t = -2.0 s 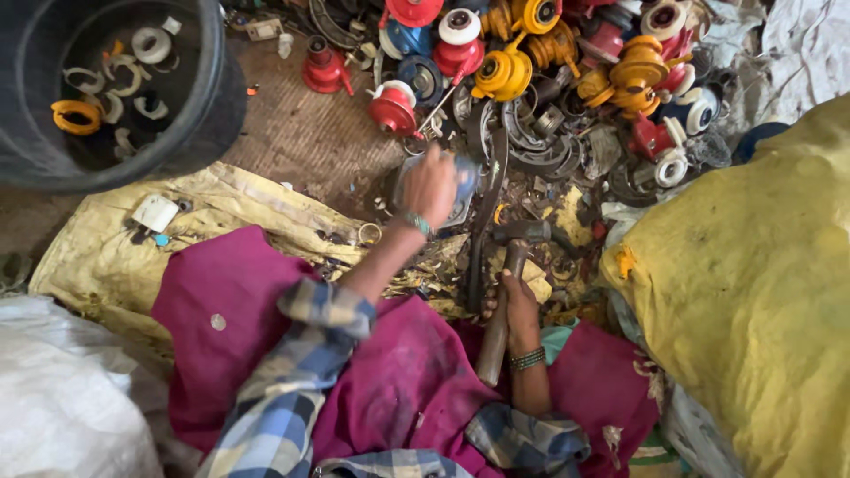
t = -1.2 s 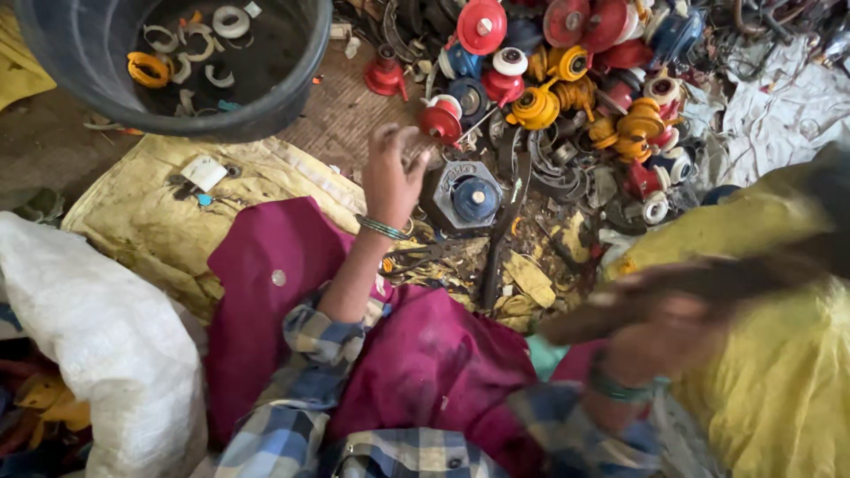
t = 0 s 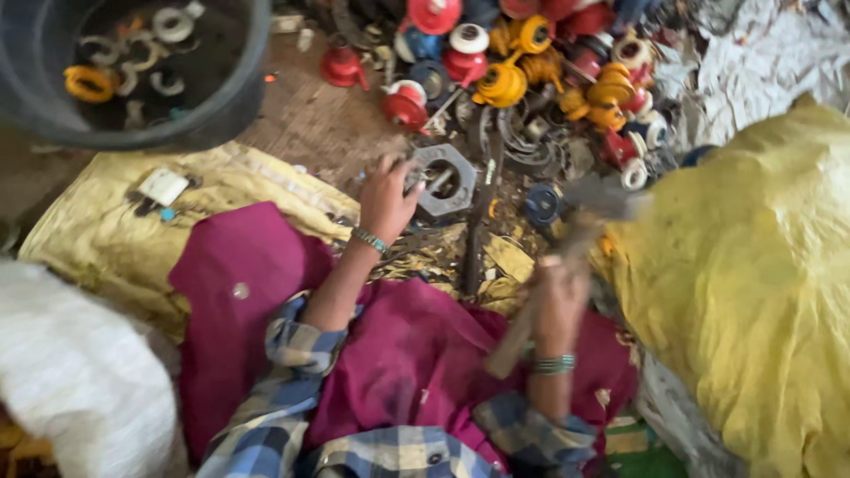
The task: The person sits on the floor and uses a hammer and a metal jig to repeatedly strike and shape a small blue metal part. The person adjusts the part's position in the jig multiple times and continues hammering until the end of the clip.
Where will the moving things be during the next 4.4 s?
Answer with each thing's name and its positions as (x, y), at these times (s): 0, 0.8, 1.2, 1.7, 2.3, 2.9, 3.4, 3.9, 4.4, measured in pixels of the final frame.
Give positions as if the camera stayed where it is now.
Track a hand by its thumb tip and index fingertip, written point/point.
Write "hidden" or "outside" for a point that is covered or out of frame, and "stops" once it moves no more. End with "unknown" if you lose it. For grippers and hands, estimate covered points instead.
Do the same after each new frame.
wooden-handled hammer: (568, 259) (487, 302) (492, 311) (497, 302) (516, 252) (572, 243) (545, 244) (514, 247) (490, 260)
small round blue metal part: (542, 204) (542, 204) (505, 196) (450, 204) (454, 207) (459, 209) (458, 205) (464, 210) (452, 202)
left hand: (421, 185)/(417, 167) (515, 207)/(509, 189) (490, 200)/(480, 181) (438, 219)/(436, 195) (435, 214)/(434, 203) (439, 216)/(439, 213) (440, 215)/(438, 211) (441, 226)/(439, 215) (438, 213)/(435, 208)
right hand: (554, 262)/(550, 263) (480, 285)/(475, 288) (488, 282)/(480, 285) (495, 284)/(489, 285) (497, 273)/(515, 258) (540, 273)/(564, 259) (523, 271)/(536, 266) (500, 267)/(512, 262) (483, 272)/(497, 259)

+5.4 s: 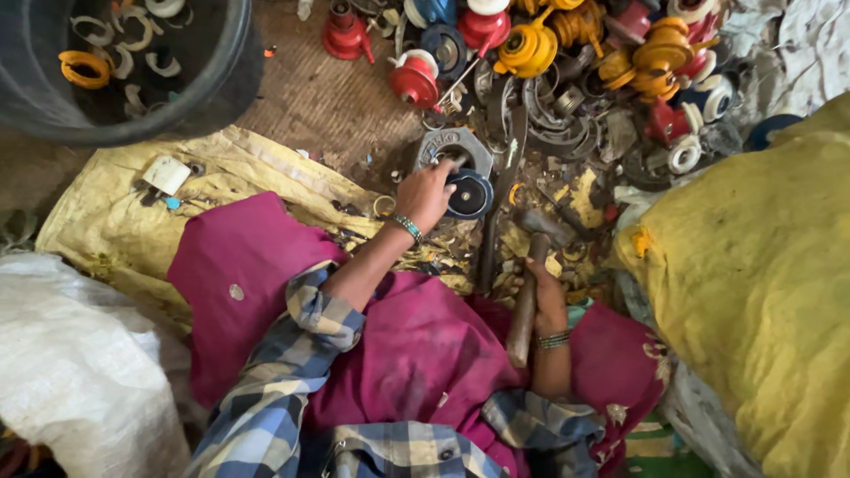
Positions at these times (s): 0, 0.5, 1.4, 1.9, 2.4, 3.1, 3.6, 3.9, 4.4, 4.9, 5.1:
wooden-handled hammer: (534, 268) (496, 335) (496, 335) (496, 335) (496, 335) (496, 335) (496, 335) (514, 288) (512, 279) (438, 265) (460, 258)
small round blue metal part: (466, 194) (468, 189) (474, 190) (546, 210) (549, 206) (525, 213) (465, 187) (457, 182) (465, 185) (469, 196) (477, 190)
metal pliers: hidden hidden (422, 191) (467, 179) (493, 225) (473, 223) (435, 196) (432, 192) (441, 193) (446, 196) (450, 199)
left hand: (456, 186)/(454, 170) (428, 228)/(422, 225) (416, 197)/(394, 191) (453, 203)/(460, 197) (480, 246)/(479, 243) (470, 245)/(455, 218) (432, 213)/(412, 216) (424, 208)/(407, 210) (426, 210)/(414, 211) (424, 209)/(419, 212) (425, 209)/(425, 215)
right hand: (529, 260)/(519, 263) (482, 236)/(516, 187) (466, 202)/(477, 169) (563, 205)/(538, 198) (552, 207)/(538, 207) (546, 206)/(525, 206) (529, 250)/(550, 236) (528, 250)/(517, 253) (524, 273)/(531, 262) (489, 263)/(520, 228) (518, 266)/(554, 231)

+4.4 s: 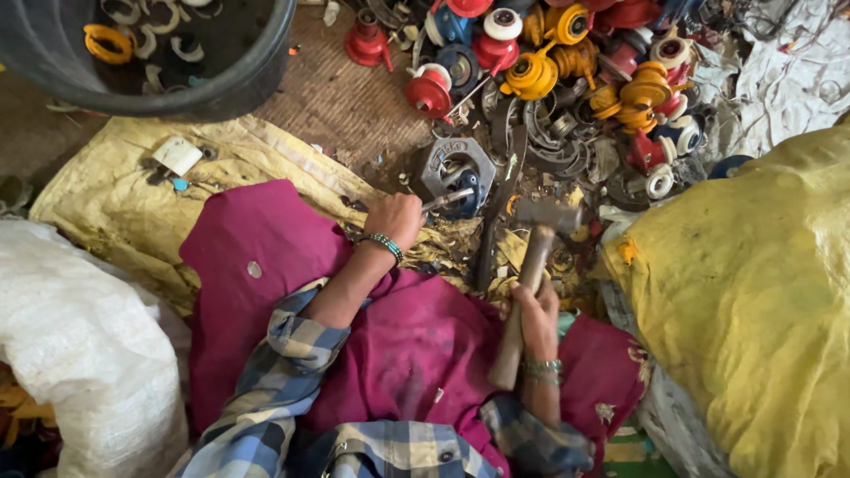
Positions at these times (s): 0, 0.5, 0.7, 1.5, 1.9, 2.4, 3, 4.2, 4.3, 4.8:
wooden-handled hammer: (534, 266) (489, 242) (524, 231) (592, 236) (537, 267) hidden hidden hidden hidden (552, 257)
small round blue metal part: (466, 194) (469, 205) (477, 200) (519, 127) (519, 127) (518, 129) (561, 217) (530, 238) (529, 240) (513, 245)
metal pliers: (440, 202) (444, 206) (448, 208) (440, 203) (446, 185) (449, 187) (476, 201) (480, 247) (480, 248) (474, 249)
left hand: (424, 217)/(412, 217) (422, 217)/(417, 219) (423, 216)/(422, 223) (429, 211)/(419, 217) (446, 197)/(433, 211) (453, 198)/(443, 215) (475, 216)/(474, 222) (468, 257)/(482, 230) stops
right hand: (516, 282)/(522, 272) (485, 269)/(516, 237) (513, 272)/(548, 241) (553, 269)/(596, 249) (524, 270)/(536, 263) (501, 164)/(540, 106) (608, 229)/(563, 204) (564, 235)/(531, 225) (559, 234)/(528, 227) (532, 236)/(522, 226)

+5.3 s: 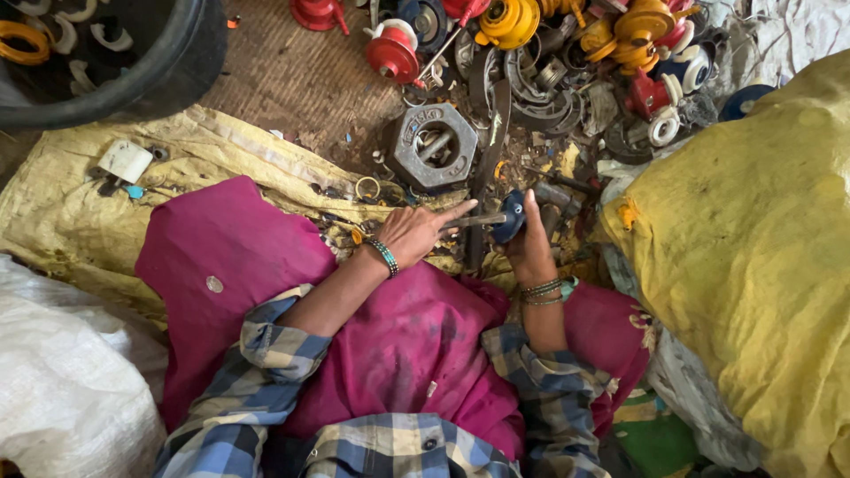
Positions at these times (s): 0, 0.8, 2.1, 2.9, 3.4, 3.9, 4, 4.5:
wooden-handled hammer: (550, 219) (550, 219) (542, 234) (535, 237) (503, 214) (719, 243) (566, 212) (579, 215)
small round blue metal part: (510, 216) (493, 215) (466, 140) (463, 158) (466, 160) (468, 161) (469, 162) (518, 267)
metal pliers: (469, 222) (462, 236) (429, 172) (429, 176) (435, 178) (436, 183) (436, 183) (432, 189)
left hand: (451, 230)/(475, 197) (461, 255)/(453, 254) (406, 178)/(397, 176) (400, 178)/(400, 180) (408, 177)/(406, 179) (410, 176)/(407, 178) (410, 178)/(408, 180) (410, 180)/(407, 185)
right hand: (532, 194)/(509, 203) (507, 197)/(500, 198) (530, 240)/(552, 226) (512, 256)/(515, 250) (499, 253)/(527, 230) (586, 250)/(638, 241) (532, 247)/(551, 241) (539, 243)/(562, 228)

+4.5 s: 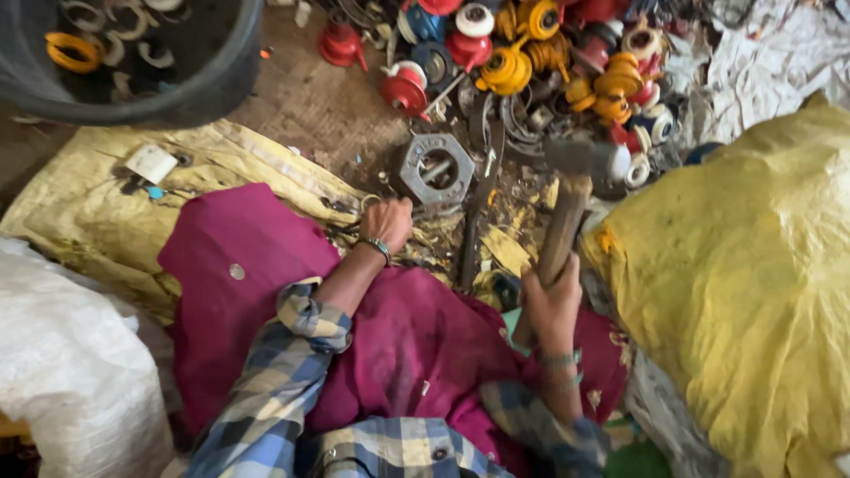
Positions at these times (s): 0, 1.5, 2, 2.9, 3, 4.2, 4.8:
wooden-handled hammer: (562, 232) (476, 246) (476, 246) (476, 246) (476, 246) (499, 248) (586, 239)
small round blue metal part: (505, 289) (517, 250) (510, 238) (495, 229) (494, 227) (458, 192) (462, 189)
metal pliers: (428, 215) (458, 228) (464, 251) (464, 248) (463, 248) (430, 210) (432, 208)
left hand: (408, 206)/(405, 211) (458, 242)/(438, 251) (460, 265)/(437, 271) (461, 258)/(439, 259) (460, 257)/(435, 258) (405, 204)/(402, 213) (407, 204)/(405, 212)
right hand: (525, 268)/(546, 256) (540, 244)/(524, 232) (537, 248)/(522, 225) (509, 246)/(508, 221) (510, 247)/(514, 220) (486, 242)/(482, 241) (543, 278)/(574, 255)

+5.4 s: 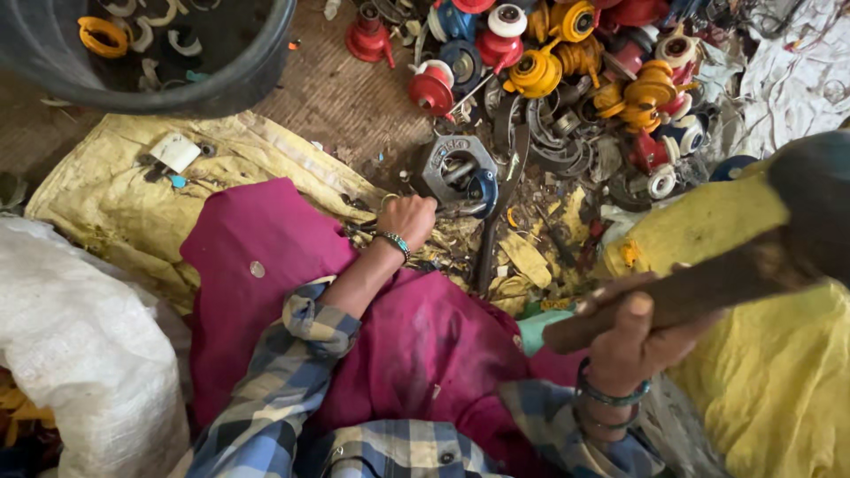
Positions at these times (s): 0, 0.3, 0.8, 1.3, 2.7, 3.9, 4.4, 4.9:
wooden-handled hammer: (711, 283) (521, 255) (678, 256) (603, 246) (495, 232) stops
small round blue metal part: (485, 193) (489, 186) (486, 191) hidden (595, 202) (481, 245) (473, 243) (472, 242)
left hand: (426, 205)/(424, 214) (429, 200)/(429, 206) (424, 206)/(425, 213) (421, 211)/(416, 215) (462, 239)/(451, 242) (480, 246)/(484, 204) (484, 242)/(470, 201) (482, 234)/(468, 199)
right hand: (624, 303)/(678, 296) (507, 270)/(517, 258) (576, 283)/(601, 268) (554, 274)/(566, 260) (579, 193)/(601, 184) (513, 247)/(489, 236) (504, 249)/(480, 237) (504, 250)/(479, 232)

